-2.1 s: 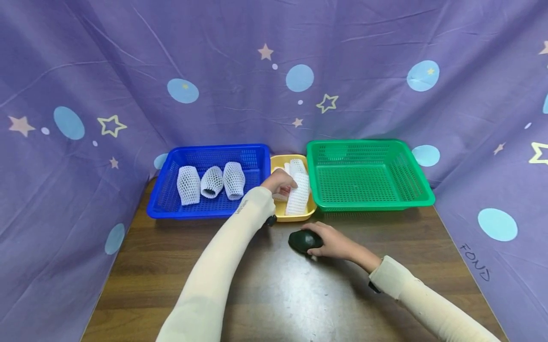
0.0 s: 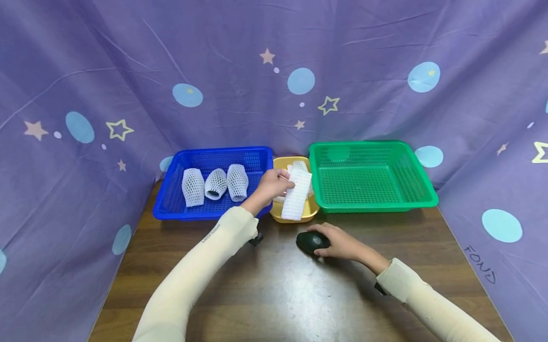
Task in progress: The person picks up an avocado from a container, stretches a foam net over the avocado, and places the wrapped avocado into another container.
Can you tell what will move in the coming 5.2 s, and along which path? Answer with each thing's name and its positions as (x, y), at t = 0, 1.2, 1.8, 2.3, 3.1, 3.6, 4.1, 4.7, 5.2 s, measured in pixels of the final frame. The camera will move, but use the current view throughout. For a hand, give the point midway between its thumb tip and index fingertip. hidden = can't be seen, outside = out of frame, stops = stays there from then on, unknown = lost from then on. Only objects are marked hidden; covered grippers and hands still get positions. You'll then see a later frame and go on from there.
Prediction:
dark green avocado: (313, 242) (317, 240) (316, 239) (313, 239) (323, 234) stops
white foam net sleeve: (296, 195) (285, 237) (284, 245) (286, 243) (290, 240) (291, 234) (292, 233) stops
left hand: (285, 183) (273, 224) (272, 234) (272, 234) (280, 235) (289, 240) (286, 240) (276, 236) (282, 237)
right hand: (305, 241) (309, 239) (306, 234) (294, 240) (287, 250) (292, 238) (294, 235) (300, 232) (298, 231)

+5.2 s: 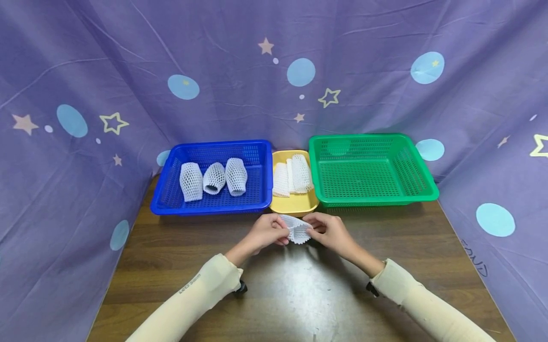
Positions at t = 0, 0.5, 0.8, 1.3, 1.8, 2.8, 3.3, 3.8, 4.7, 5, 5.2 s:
white foam net sleeve: (295, 229) (294, 227) (295, 231) (299, 237) (297, 234) (293, 236) (291, 229) (286, 241) (287, 242) (287, 236) (291, 242)
left hand: (282, 233) (275, 230) (279, 233) (289, 232) (282, 239) (283, 232) (275, 221) (279, 236) (277, 236) (278, 230) (282, 237)
right hand: (298, 226) (302, 226) (296, 228) (292, 228) (295, 225) (289, 229) (296, 229) (286, 237) (285, 236) (286, 232) (287, 232)

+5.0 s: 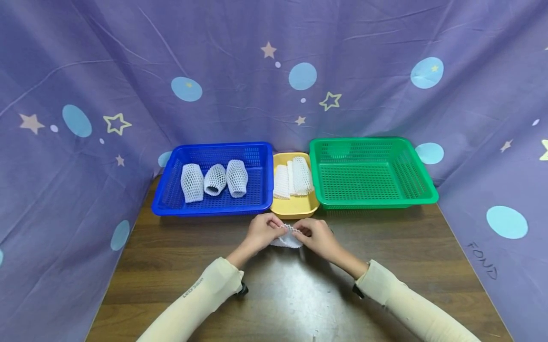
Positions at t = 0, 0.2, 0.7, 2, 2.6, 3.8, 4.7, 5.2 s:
left hand: (278, 231) (282, 238) (284, 239) (284, 238) (284, 238) (286, 239) (284, 237) (286, 233)
right hand: (286, 233) (287, 233) (288, 234) (306, 235) (307, 236) (306, 231) (297, 240) (298, 240)

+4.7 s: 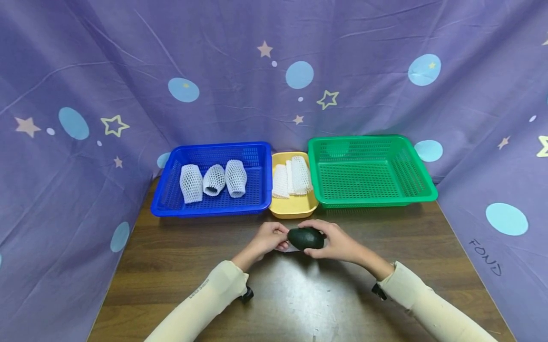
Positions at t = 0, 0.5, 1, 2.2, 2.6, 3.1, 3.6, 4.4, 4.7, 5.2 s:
white foam net sleeve: (288, 246) (288, 241) (290, 242) (288, 225) stops
left hand: (283, 236) (285, 232) (288, 233) (288, 245) (291, 243) (290, 242) (295, 244) (289, 237) stops

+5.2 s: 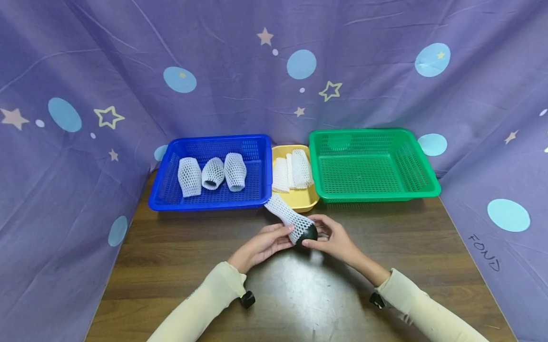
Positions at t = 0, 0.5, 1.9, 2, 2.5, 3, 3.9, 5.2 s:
dark green avocado: (305, 232) (306, 232) (303, 227) (302, 227) (303, 223) (304, 220) (302, 213) (302, 212)
white foam net sleeve: (289, 218) (292, 222) (297, 216) (296, 216) (301, 211) stops
left hand: (287, 229) (291, 234) (294, 229) (294, 230) (290, 221) (293, 219) (288, 209) (285, 206)
right hand: (299, 231) (299, 232) (302, 232) (302, 232) (300, 223) (303, 224) (301, 219) (306, 218)

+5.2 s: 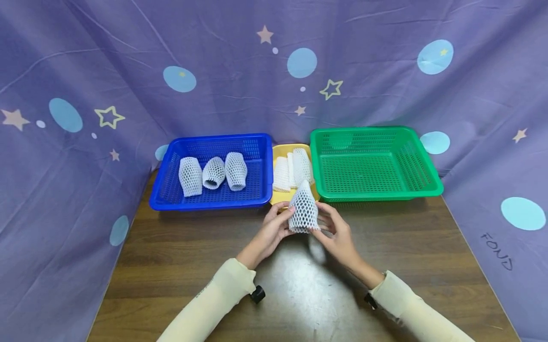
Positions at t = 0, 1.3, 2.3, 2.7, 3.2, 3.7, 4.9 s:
dark green avocado: (303, 212) (305, 202) (297, 186) (291, 187) (289, 186) (266, 174) (238, 160)
white foam net sleeve: (303, 208) (305, 200) (297, 185) (291, 187) (289, 186) (266, 173) (238, 159)
left hand: (286, 206) (288, 202) (278, 185) (285, 190) (280, 189) (257, 177) (227, 163)
right hand: (307, 217) (309, 207) (305, 193) (305, 193) (302, 189) (288, 178) (263, 186)

